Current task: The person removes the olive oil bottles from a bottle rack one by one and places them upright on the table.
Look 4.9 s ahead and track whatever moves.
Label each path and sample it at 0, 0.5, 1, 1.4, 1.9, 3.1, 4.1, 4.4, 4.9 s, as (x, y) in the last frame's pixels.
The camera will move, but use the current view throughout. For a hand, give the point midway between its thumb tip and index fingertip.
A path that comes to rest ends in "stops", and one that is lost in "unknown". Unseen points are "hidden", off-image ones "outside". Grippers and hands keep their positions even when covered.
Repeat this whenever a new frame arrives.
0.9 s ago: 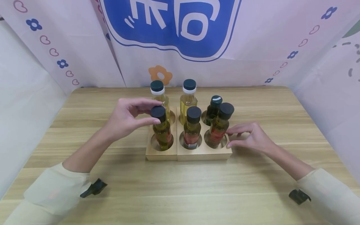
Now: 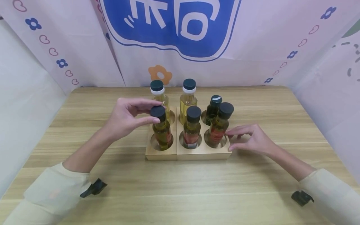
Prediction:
black-capped oil bottle with red label: (161, 128) (162, 127) (160, 126) (158, 123) (155, 121) (140, 110) (130, 105) (129, 103) (129, 100)
left hand: (155, 113) (155, 112) (154, 109) (150, 105) (146, 98) (127, 80) (114, 75) stops

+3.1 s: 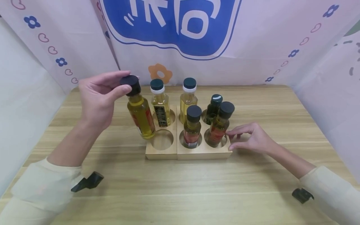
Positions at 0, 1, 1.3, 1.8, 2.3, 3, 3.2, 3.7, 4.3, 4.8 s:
black-capped oil bottle with red label: (139, 109) (129, 104) (128, 102) (128, 100) (130, 98) (128, 96) (128, 96) (127, 94) (127, 91) (128, 87)
left hand: (126, 79) (114, 74) (112, 73) (111, 72) (114, 71) (114, 70) (114, 70) (113, 69) (113, 66) (114, 64)

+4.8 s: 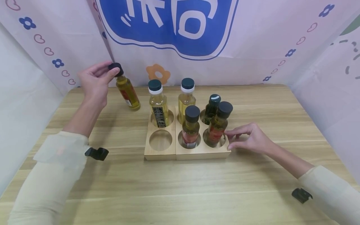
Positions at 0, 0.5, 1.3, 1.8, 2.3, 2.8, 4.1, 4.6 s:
left hand: (111, 64) (110, 63) (112, 63) (112, 64) (111, 63) (110, 65) (148, 82) (155, 86)

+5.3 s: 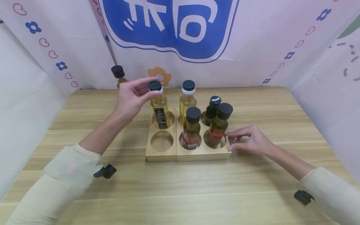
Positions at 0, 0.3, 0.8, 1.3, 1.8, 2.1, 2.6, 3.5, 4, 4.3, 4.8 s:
green-capped pale oil bottle with black label: (159, 106) (159, 105) (159, 103) (160, 100) (158, 98) (156, 94) (151, 88) (143, 81) (140, 79) (141, 79) (144, 79)
left hand: (154, 86) (154, 85) (154, 81) (151, 77) (149, 72) (146, 66) (141, 57) (132, 51) (127, 50) (129, 51) (133, 51)

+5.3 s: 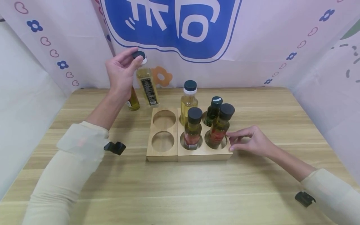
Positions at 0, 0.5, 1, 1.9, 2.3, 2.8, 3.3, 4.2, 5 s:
left hand: (137, 52) (139, 54) (141, 57) (141, 61) (142, 62) (142, 61) (141, 61) (145, 62) (161, 80)

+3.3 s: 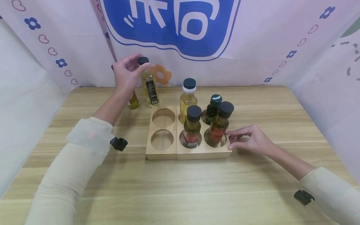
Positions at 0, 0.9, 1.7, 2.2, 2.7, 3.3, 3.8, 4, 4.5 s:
left hand: (140, 59) (144, 60) (160, 78) (174, 91) (185, 103) (192, 111) stops

